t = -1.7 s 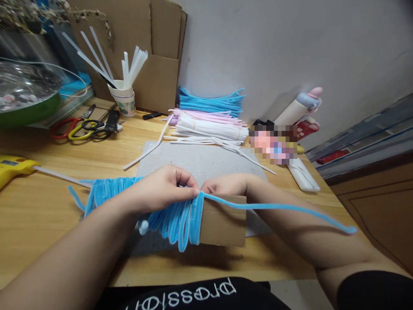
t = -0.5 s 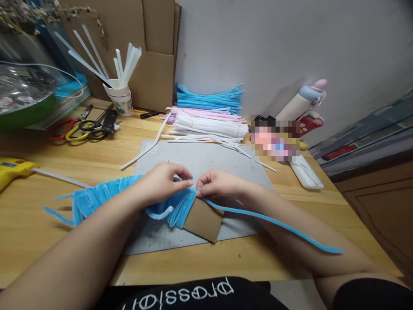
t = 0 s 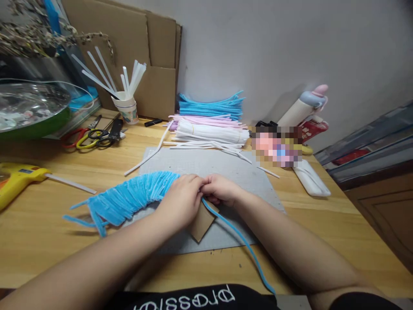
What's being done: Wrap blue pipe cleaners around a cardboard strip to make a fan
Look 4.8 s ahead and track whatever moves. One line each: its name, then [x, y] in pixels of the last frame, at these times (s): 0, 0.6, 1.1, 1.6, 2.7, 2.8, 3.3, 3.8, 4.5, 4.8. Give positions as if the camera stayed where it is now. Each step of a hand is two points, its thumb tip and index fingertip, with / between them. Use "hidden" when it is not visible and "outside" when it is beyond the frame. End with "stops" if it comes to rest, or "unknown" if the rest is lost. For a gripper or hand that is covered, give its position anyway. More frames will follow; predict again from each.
blue pipe cleaner: hidden hidden hidden hidden [208, 94] [212, 89] [228, 66] [247, 210] [243, 207] [243, 208]
left hand: [201, 192]/[208, 187] [202, 190]/[203, 184] [205, 184]/[206, 182] [203, 183]/[206, 183] [202, 185]/[206, 186] [202, 185]/[206, 186] [203, 184]/[206, 183] [205, 180]/[206, 184] [204, 178]/[205, 177] [203, 178]/[205, 179]
right hand: [199, 193]/[201, 192] [206, 183]/[209, 185] [205, 184]/[208, 186] [210, 115]/[204, 113] [200, 96]/[195, 94] [199, 89]/[193, 88] [193, 64]/[193, 57] [212, 179]/[209, 182] [208, 180]/[209, 179] [206, 175]/[209, 180]

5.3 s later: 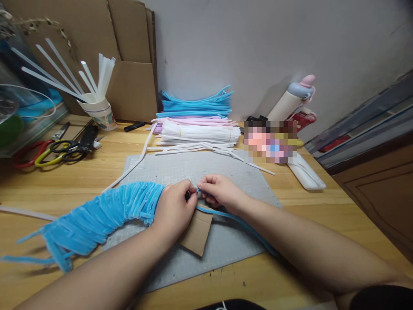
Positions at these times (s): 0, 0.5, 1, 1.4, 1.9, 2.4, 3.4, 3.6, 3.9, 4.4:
blue pipe cleaner: [244, 219] [243, 219] [242, 219] [242, 218] [245, 219] [248, 216] [259, 226] [263, 238] [253, 194] [283, 253]
left hand: [193, 194]/[196, 196] [192, 194]/[196, 187] [194, 193]/[195, 184] [192, 192]/[194, 181] [196, 194]/[205, 185] [196, 196]/[198, 198] [200, 197]/[201, 200] stops
right hand: [195, 186]/[203, 189] [191, 191]/[199, 190] [192, 182]/[202, 192] [193, 189]/[201, 193] [198, 192]/[204, 195] [201, 194]/[208, 194] [206, 197]/[208, 200] [206, 202]/[210, 202] [208, 201]/[214, 205] [206, 198]/[206, 203]

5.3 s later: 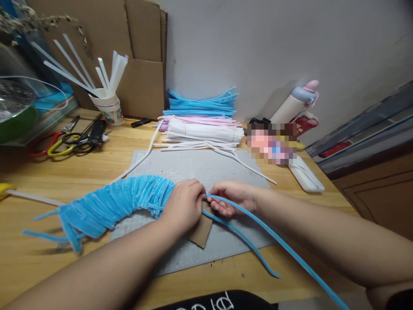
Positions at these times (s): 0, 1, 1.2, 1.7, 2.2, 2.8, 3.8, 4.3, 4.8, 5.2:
cardboard strip wrapped in blue pipe cleaners: [134, 195] [134, 193] [134, 194] [135, 193] [133, 194] [147, 205] [142, 213] [139, 219] [130, 211] [119, 200]
blue pipe cleaner: [281, 241] [216, 197] [276, 241] [260, 218] [210, 197] [238, 222] [243, 219] [232, 205] [187, 188] [182, 188]
left hand: [202, 194]/[204, 198] [201, 194]/[203, 198] [202, 195]/[204, 199] [202, 195]/[204, 199] [195, 186]/[202, 180] [175, 187]/[181, 182] [183, 193]/[184, 192] [182, 204]/[181, 203] [179, 189]/[178, 192] [167, 168]/[162, 169]
right hand: [210, 195]/[208, 200] [211, 199]/[214, 202] [208, 192]/[209, 202] [208, 197]/[211, 197] [206, 193]/[207, 196] [201, 201]/[196, 199] [201, 195]/[194, 194] [194, 198]/[193, 197] [187, 189]/[178, 193] [188, 196]/[183, 199]

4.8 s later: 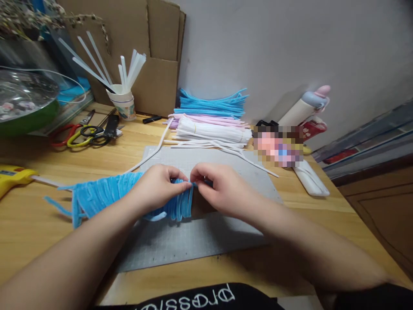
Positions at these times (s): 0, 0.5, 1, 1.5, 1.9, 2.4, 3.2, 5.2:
cardboard strip wrapped in blue pipe cleaners: [147, 200] [137, 189] [144, 186] [159, 219] [155, 218] [150, 209] [148, 183] [150, 189]
blue pipe cleaner: [200, 183] [194, 182] [188, 188] [191, 203] [196, 191] [191, 182] [185, 172] [190, 177]
left hand: [191, 184]/[189, 186] [181, 163]/[175, 164] [170, 155]/[168, 156] [190, 196]/[187, 198] [188, 195]/[187, 197] [187, 183]/[183, 185] [170, 154]/[166, 155] [177, 161]/[170, 165]
right hand: [200, 183]/[192, 186] [200, 190]/[195, 192] [190, 196]/[185, 200] [192, 198]/[199, 205] [197, 197]/[199, 196] [198, 182]/[197, 185] [194, 189]/[193, 191] [190, 194]/[192, 196]

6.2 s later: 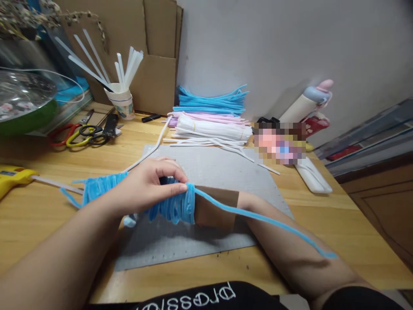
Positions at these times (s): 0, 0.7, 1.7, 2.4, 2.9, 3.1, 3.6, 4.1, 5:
cardboard strip wrapped in blue pipe cleaners: [161, 208] [147, 186] [159, 194] [145, 213] [154, 218] [143, 208] [141, 208] [135, 208] [135, 207]
blue pipe cleaner: [192, 203] [199, 186] [196, 192] [197, 193] [198, 193] [200, 195] [201, 204] hidden hidden
left hand: [188, 186]/[187, 190] [198, 207]/[204, 205] [187, 183]/[170, 180] [194, 201]/[195, 198] [188, 182]/[193, 183] [196, 179]/[202, 174] [204, 184]/[204, 189] [200, 189]/[204, 192] [200, 188]/[203, 191]

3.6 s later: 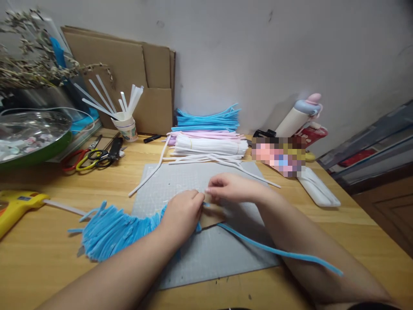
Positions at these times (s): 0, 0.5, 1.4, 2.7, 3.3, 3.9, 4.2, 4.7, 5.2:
blue pipe cleaner: hidden hidden [206, 128] [254, 200] [253, 209] [252, 208] [250, 210] [252, 212] [253, 212]
left hand: [200, 203]/[201, 208] [197, 208]/[201, 211] [197, 207]/[200, 210] [203, 199]/[204, 201] [201, 197]/[203, 198] [199, 200]/[202, 202] [197, 200]/[200, 203] [198, 199]/[199, 201] [198, 198]/[197, 195]
right hand: [206, 189]/[211, 194] [194, 127]/[191, 126] [193, 129]/[191, 133] [212, 194]/[210, 197] [206, 199]/[205, 198] [203, 195]/[206, 201] [198, 197]/[205, 198] stops

